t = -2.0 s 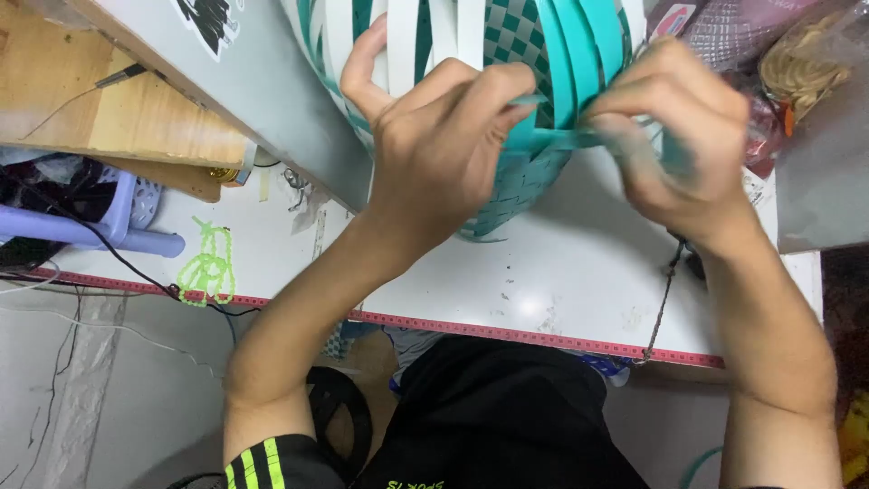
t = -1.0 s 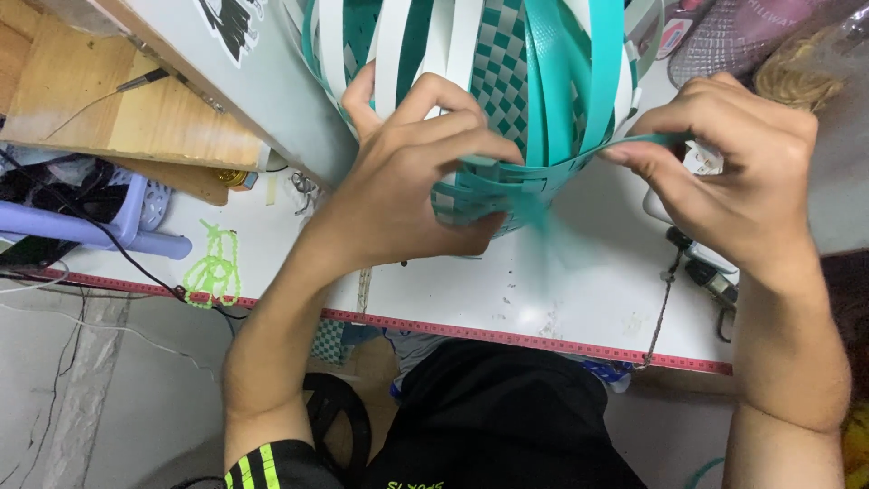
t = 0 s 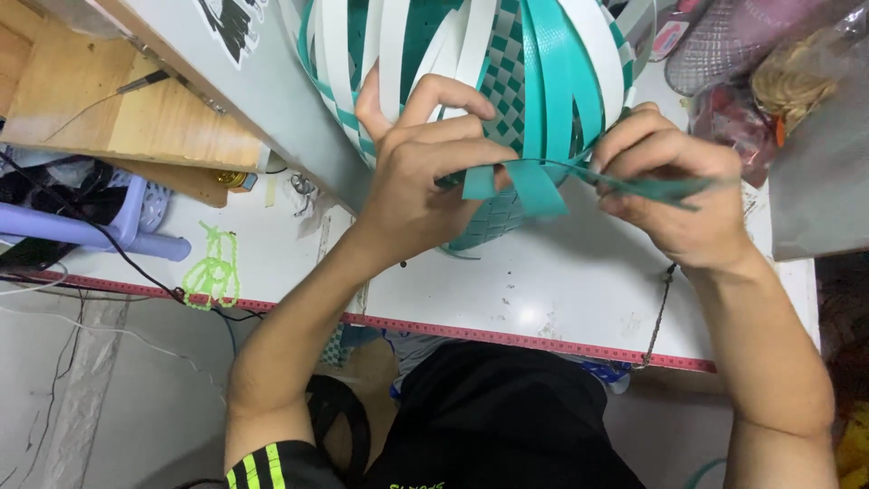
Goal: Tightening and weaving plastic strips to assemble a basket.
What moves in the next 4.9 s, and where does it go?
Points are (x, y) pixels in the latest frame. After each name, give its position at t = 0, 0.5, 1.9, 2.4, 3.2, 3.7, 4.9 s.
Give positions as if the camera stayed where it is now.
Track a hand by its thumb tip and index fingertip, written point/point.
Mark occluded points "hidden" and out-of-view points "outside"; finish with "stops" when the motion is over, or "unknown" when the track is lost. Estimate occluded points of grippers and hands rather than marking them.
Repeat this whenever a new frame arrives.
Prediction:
left hand: (503, 155)/(512, 182) (526, 171)/(484, 184) (522, 145)/(475, 175) (520, 151)/(473, 182) (465, 158)/(409, 179) (465, 155)/(414, 170) (479, 117)/(441, 143)
right hand: (598, 204)/(610, 185) (642, 112)/(610, 96) (627, 188)/(638, 183) (630, 121)/(614, 107) (559, 188)/(570, 166) (545, 174)/(545, 158) (673, 120)/(676, 114)

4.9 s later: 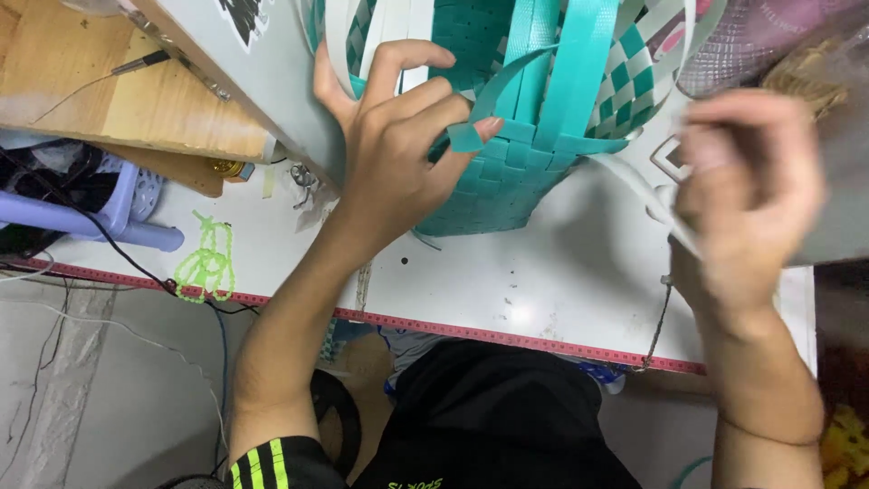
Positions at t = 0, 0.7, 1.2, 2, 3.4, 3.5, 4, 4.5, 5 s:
left hand: (497, 113)/(456, 139) (491, 120)/(444, 152) (478, 112)/(450, 144) (472, 108)/(451, 146) (483, 111)/(443, 149) (480, 108)/(447, 145) (468, 104)/(452, 145) (474, 105)/(438, 151) (467, 104)/(437, 155)
right hand: (697, 124)/(701, 118) (582, 116)/(587, 80) (579, 210)/(580, 184) (584, 184)/(587, 183) (579, 173)/(592, 156) (582, 169)/(593, 179) (583, 143)/(589, 157) (553, 201)/(564, 182) (518, 211)/(522, 238)

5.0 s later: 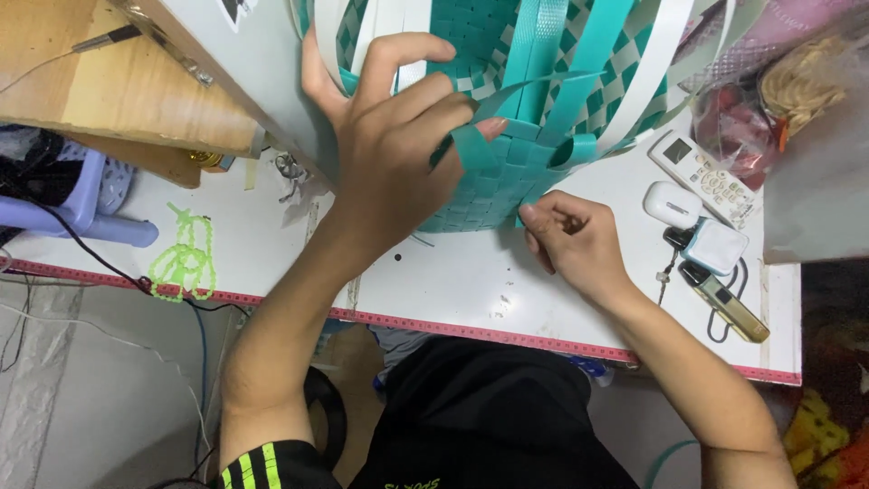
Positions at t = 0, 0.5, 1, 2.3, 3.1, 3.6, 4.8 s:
teal and white woven plastic basket: (492, 102) (495, 97) (503, 94) (504, 89) (504, 93) (512, 90) (517, 91)
left hand: (480, 94)/(448, 148) (491, 103)/(449, 147) (514, 125)/(458, 154) (506, 118)/(482, 112) (528, 142)/(520, 131) (523, 138)/(512, 107) (536, 120)/(523, 121)
right hand: (524, 208)/(527, 236) (529, 218)/(551, 223) (586, 145)/(598, 145) (633, 111)/(617, 159) (561, 111)/(586, 88) (556, 134)/(574, 162) (678, 150)/(588, 200)

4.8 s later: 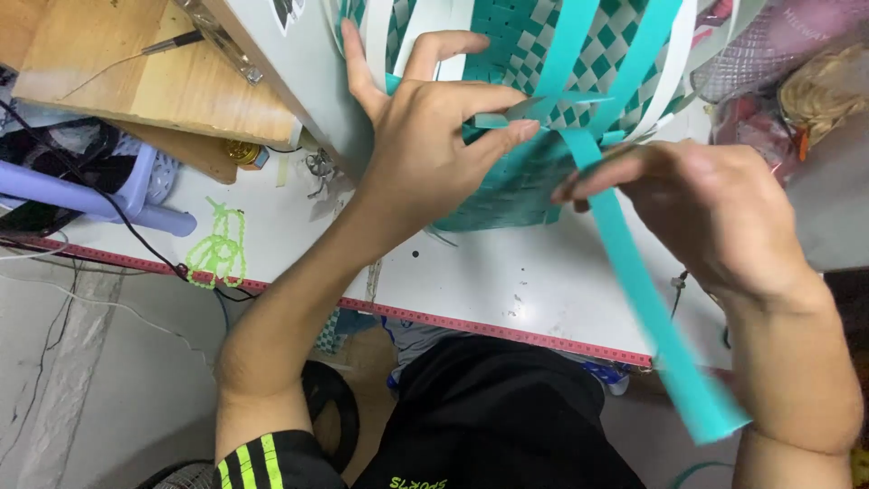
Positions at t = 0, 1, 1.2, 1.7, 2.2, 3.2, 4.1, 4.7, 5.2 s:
left hand: (541, 125)/(531, 126) (539, 125)/(525, 114) (539, 127)/(524, 109) (538, 126)/(520, 108) (539, 128)/(520, 110) (532, 121)/(507, 127) (532, 120)/(513, 127) (531, 109)/(512, 119) (524, 113)/(508, 122)
right hand: (670, 152)/(589, 199) (569, 256)/(588, 271) (581, 250)/(567, 229) (582, 233)/(601, 231) (591, 179)/(590, 175) (527, 182)/(546, 194) (562, 161)/(587, 149) (547, 154)/(554, 174) (517, 204)/(534, 217)

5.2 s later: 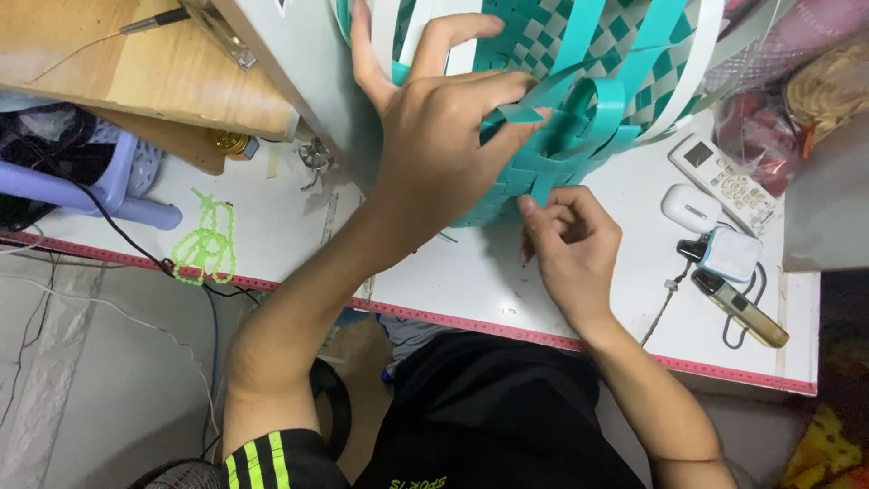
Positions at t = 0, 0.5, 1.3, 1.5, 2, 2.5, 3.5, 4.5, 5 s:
left hand: (540, 106)/(523, 115) (550, 108)/(524, 104) (550, 133)/(535, 133) (551, 130)/(536, 106) (551, 142)/(524, 133) (502, 114)/(480, 116) (524, 118)/(498, 106) (556, 140)/(519, 125) (541, 129)/(507, 125)
right hand: (525, 201)/(542, 214) (502, 249)/(512, 290) (569, 143)/(589, 129) (564, 146)/(579, 149) (567, 142)/(578, 138) (555, 123)/(568, 103) (576, 114)/(598, 107) (599, 127)/(700, 9) (607, 108)/(682, 44)

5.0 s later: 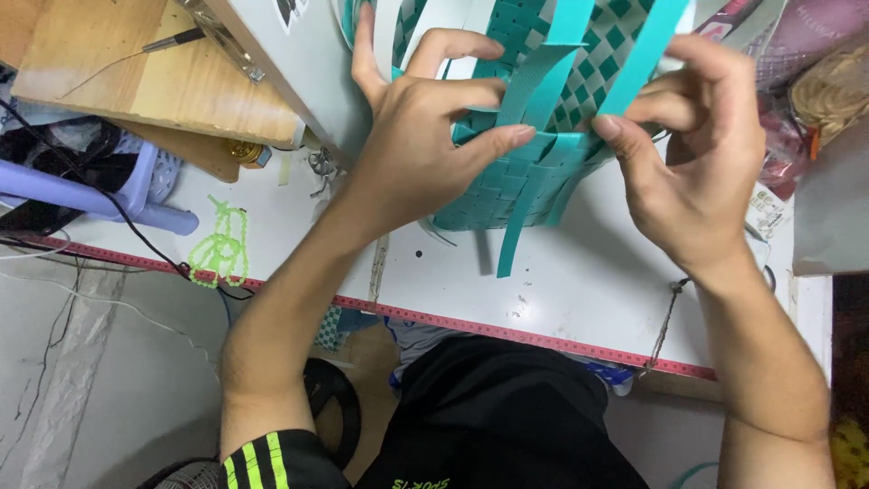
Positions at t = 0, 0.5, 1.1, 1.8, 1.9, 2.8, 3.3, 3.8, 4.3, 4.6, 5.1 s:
left hand: (534, 132)/(501, 129) (496, 137)/(548, 123) (531, 119)/(529, 116) (533, 128)/(456, 157) (534, 127)/(455, 152) (529, 131)/(527, 119) (538, 130)/(540, 111) (534, 124)/(537, 102) (544, 111)/(545, 105) (505, 118)/(524, 98) (527, 127)/(518, 123)
right hand: (598, 112)/(667, 49) (537, 140)/(533, 124) (589, 167)/(558, 154) (557, 169)/(544, 159) (556, 179)/(545, 153) (546, 162)/(560, 144) (550, 161)/(557, 157) (545, 159)/(553, 159) (558, 155)/(591, 112) (557, 134)/(585, 117) (571, 129)/(590, 122)

